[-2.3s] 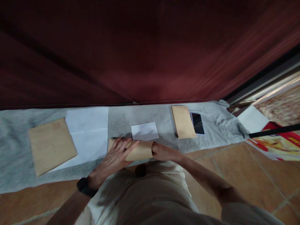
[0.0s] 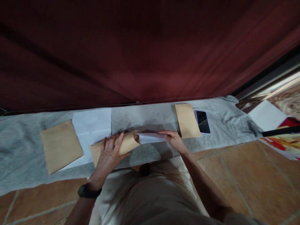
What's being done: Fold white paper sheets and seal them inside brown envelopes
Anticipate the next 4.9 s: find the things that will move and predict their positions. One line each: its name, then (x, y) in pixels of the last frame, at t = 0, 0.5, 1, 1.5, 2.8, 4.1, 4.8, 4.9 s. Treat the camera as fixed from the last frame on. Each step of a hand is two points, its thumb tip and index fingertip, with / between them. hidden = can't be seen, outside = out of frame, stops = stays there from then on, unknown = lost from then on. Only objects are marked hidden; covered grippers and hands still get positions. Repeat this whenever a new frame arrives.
brown envelope: (115, 146) (121, 143) (126, 142) (128, 141) (135, 126) (137, 122) (141, 128) (140, 128)
left hand: (128, 150)/(122, 134) (130, 148)/(130, 132) (135, 147)/(135, 131) (137, 146)/(138, 131) (137, 144)/(124, 130) (143, 139)/(139, 137) (139, 142)/(134, 134) (139, 142)/(133, 133)
right hand: (163, 136)/(157, 135) (157, 136)/(157, 141) (153, 138)/(150, 139) (152, 139)/(149, 139) (152, 136)/(152, 135) (152, 135)/(152, 134) (152, 135)/(149, 128) (147, 136)/(144, 127)

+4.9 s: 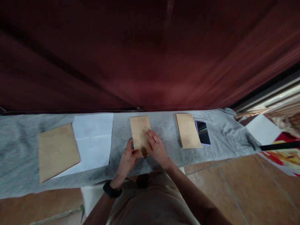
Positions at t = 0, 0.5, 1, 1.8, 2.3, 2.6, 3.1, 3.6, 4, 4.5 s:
left hand: (139, 151)/(134, 140) (143, 131)/(145, 124) (148, 128)/(150, 121) (151, 151)/(153, 140) (150, 161)/(153, 152) (143, 140)/(145, 133) (141, 139)/(140, 130) (140, 156)/(143, 150) (139, 157)/(143, 150) (143, 166)/(145, 155)
right hand: (149, 144)/(145, 135) (141, 149)/(141, 140) (142, 149)/(141, 139) (155, 142)/(150, 139) (153, 145)/(146, 140) (148, 153)/(145, 145) (150, 157)/(146, 148) (151, 152)/(148, 150) (151, 151)/(148, 150) (142, 165)/(139, 153)

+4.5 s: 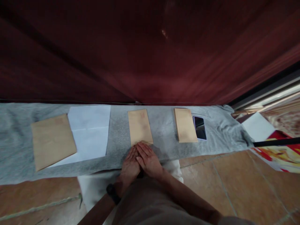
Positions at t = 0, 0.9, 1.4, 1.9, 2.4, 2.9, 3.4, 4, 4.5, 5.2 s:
brown envelope: (140, 128) (140, 128) (140, 126) (146, 124) (141, 130) stops
left hand: (139, 158)/(142, 148) (135, 149)/(137, 145) (138, 143)/(131, 132) (144, 142)/(143, 139) (137, 147)/(134, 140) (138, 133)/(139, 127) (147, 123)/(149, 115) (147, 134)/(151, 125) (147, 148)/(153, 138) (148, 162)/(151, 147)
right hand: (138, 156)/(136, 146) (146, 152)/(145, 142) (145, 150)/(144, 139) (150, 138)/(145, 141) (146, 149)/(141, 149) (143, 154)/(138, 146) (143, 154)/(138, 145) (144, 153)/(139, 146) (151, 150)/(147, 152) (149, 151)/(144, 144)

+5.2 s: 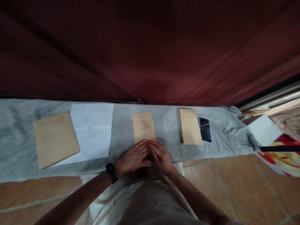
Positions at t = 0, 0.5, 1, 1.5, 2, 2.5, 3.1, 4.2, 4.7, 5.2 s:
left hand: (151, 163)/(154, 148) (149, 166)/(152, 152) (148, 164)/(154, 150) (148, 166)/(154, 151) (148, 165)/(154, 151) (149, 165)/(152, 152) (140, 167)/(143, 153) (151, 128)/(152, 119) (150, 148)/(154, 138) (150, 155)/(154, 142)
right hand: (153, 153)/(147, 145) (144, 144)/(139, 135) (139, 125)/(137, 117) (141, 142)/(136, 136) (143, 126)/(142, 118) (151, 161)/(149, 147) (153, 161)/(151, 149) (144, 163)/(142, 151) (149, 163)/(146, 152) (158, 147)/(155, 143)

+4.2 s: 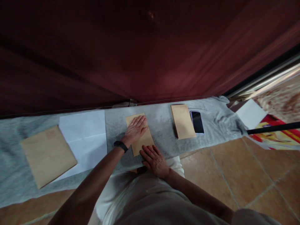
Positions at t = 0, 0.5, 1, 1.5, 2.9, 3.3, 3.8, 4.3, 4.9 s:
brown envelope: (140, 134) (140, 132) (140, 132) (130, 126) (141, 129) stops
left hand: (146, 128)/(146, 119) (147, 149)/(150, 138) (148, 155)/(150, 142) (132, 134)/(132, 133) (154, 164)/(146, 148) (152, 147)/(150, 135) (149, 126)/(147, 116) (149, 136)/(150, 126) (147, 162)/(148, 147)
right hand: (144, 163)/(140, 152) (148, 162)/(144, 153) (155, 146)/(152, 142) (155, 137)/(151, 137) (152, 157)/(147, 148) (153, 157)/(150, 146) (153, 156)/(150, 145) (153, 156)/(150, 145) (155, 155)/(152, 144)

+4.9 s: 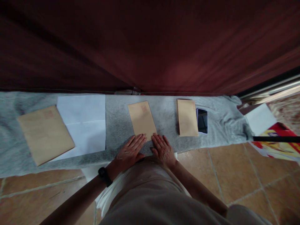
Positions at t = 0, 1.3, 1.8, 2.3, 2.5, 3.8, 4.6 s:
left hand: (145, 155)/(147, 140) (140, 155)/(143, 142) (140, 154)/(141, 142) (141, 140)/(136, 131) (144, 140)/(137, 130) (146, 143)/(143, 133) (145, 138)/(146, 130)
right hand: (153, 149)/(152, 137) (146, 151)/(144, 140) (153, 147)/(151, 137) (151, 145)/(151, 136) (151, 144)/(151, 135) (162, 133)/(161, 135) (156, 138)/(150, 130)

